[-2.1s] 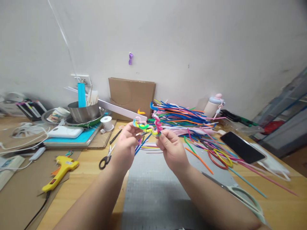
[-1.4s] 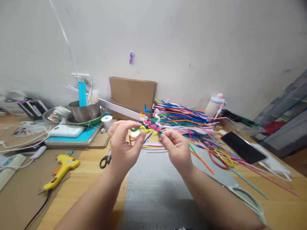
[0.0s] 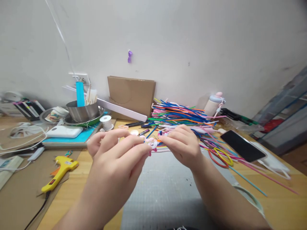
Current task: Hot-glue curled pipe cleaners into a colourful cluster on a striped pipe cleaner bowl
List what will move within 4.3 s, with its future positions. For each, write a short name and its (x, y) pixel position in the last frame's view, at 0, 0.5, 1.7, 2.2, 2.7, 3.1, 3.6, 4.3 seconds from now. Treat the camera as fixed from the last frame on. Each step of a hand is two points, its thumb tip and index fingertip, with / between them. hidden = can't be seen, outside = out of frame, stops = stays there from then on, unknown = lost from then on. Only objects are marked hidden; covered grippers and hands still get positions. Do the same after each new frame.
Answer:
colourful cluster of curled pipe cleaners: (152, 143) (151, 147) (160, 154) (159, 153) (158, 147) (156, 147) (156, 147) (162, 172)
left hand: (146, 153)/(152, 151) (145, 146)/(148, 144) (158, 144)/(157, 144) (157, 140)/(156, 141) (156, 139)/(160, 138) (149, 133)/(154, 133) (153, 136)/(153, 136) (163, 165)/(162, 161)
right hand: (165, 142)/(156, 141) (165, 141)/(160, 143) (162, 140)/(161, 142) (160, 143)/(161, 145) (162, 138)/(159, 135) (158, 133)/(151, 134) (162, 127)/(158, 127) (180, 155)/(178, 152)

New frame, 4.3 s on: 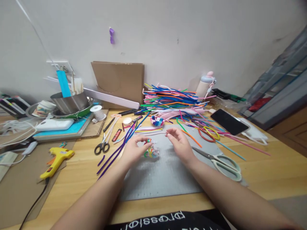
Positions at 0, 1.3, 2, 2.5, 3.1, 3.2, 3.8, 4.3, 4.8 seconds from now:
colourful cluster of curled pipe cleaners: (151, 150) (147, 151) (147, 149) (147, 150) (149, 151) (149, 151) (150, 153) (142, 150) (149, 151)
left hand: (152, 144)/(151, 141) (146, 145)/(146, 132) (138, 139)/(136, 127) (140, 140)/(137, 128) (141, 141)/(139, 129) (141, 141)/(139, 128) (144, 143)/(141, 130) (137, 139)/(136, 126) (148, 152)/(159, 137)
right hand: (167, 134)/(167, 132) (152, 154)/(149, 150) (157, 151)/(157, 151) (156, 151)/(157, 152) (155, 153)/(155, 147) (155, 154)/(154, 146) (157, 152)/(152, 148) (163, 145)/(157, 139) (164, 143)/(159, 137)

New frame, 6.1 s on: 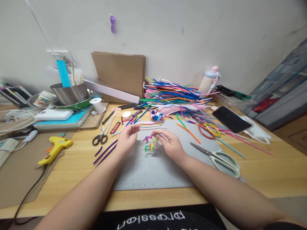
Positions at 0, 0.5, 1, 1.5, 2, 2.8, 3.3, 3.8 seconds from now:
colourful cluster of curled pipe cleaners: (152, 143) (156, 145) (157, 146) (156, 145) (148, 150) (147, 154) stops
left hand: (138, 134)/(140, 128) (135, 135)/(138, 130) (135, 135)/(138, 130) (140, 135)/(142, 132) (154, 149)/(155, 145) (152, 143)/(152, 145) stops
right hand: (157, 135)/(152, 133) (158, 136)/(157, 133) (158, 138)/(158, 137) (158, 138)/(158, 137) (154, 147)/(153, 146) (162, 149)/(160, 136) unknown

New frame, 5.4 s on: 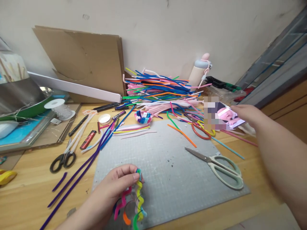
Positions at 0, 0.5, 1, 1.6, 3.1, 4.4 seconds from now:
black smartphone: (225, 115) (229, 113) (232, 107) stops
right hand: (229, 106)/(228, 111) (233, 110)/(230, 109) (239, 112)/(236, 103) (239, 111)/(236, 102) (238, 112)/(237, 104) (237, 112)/(237, 105)

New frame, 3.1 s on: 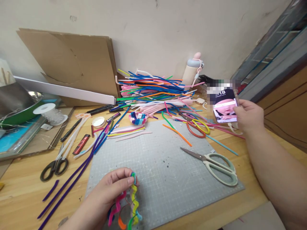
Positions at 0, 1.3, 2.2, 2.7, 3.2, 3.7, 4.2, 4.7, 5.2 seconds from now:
colourful cluster of curled pipe cleaners: (130, 201) (130, 200) (130, 201) (130, 201) (126, 203) (122, 201) (121, 201) (118, 218) (119, 220)
black smartphone: (224, 104) (224, 105) (219, 111) (215, 110) (215, 113) (215, 117) stops
left hand: (137, 176)/(135, 180) (138, 177)/(135, 180) (137, 178)/(135, 180) (137, 178)/(135, 182) (135, 178)/(132, 179) (129, 183)/(128, 179) (132, 182)/(131, 181) (133, 192)/(132, 195) (134, 193)/(133, 194)
right hand: (230, 110)/(229, 101) (229, 110)/(229, 102) (223, 111)/(224, 101) (218, 109)/(217, 105) unknown

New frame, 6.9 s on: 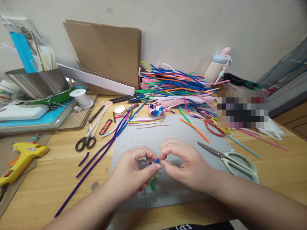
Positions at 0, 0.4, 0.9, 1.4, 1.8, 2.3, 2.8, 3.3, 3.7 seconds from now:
colourful cluster of curled pipe cleaners: (153, 178) (150, 195) (155, 195) (160, 195) (159, 188) (157, 193) (154, 193) stops
left hand: (162, 164)/(159, 165) (164, 173)/(160, 179) (167, 177)/(159, 181) (170, 181)/(161, 182) (167, 178)/(159, 176) (166, 174)/(163, 174) (164, 174)/(160, 175) stops
right hand: (163, 162)/(163, 165) (164, 167)/(164, 171) (166, 169)/(167, 175) (167, 175)/(167, 178) (166, 172)/(163, 173) (167, 167)/(165, 173) stops

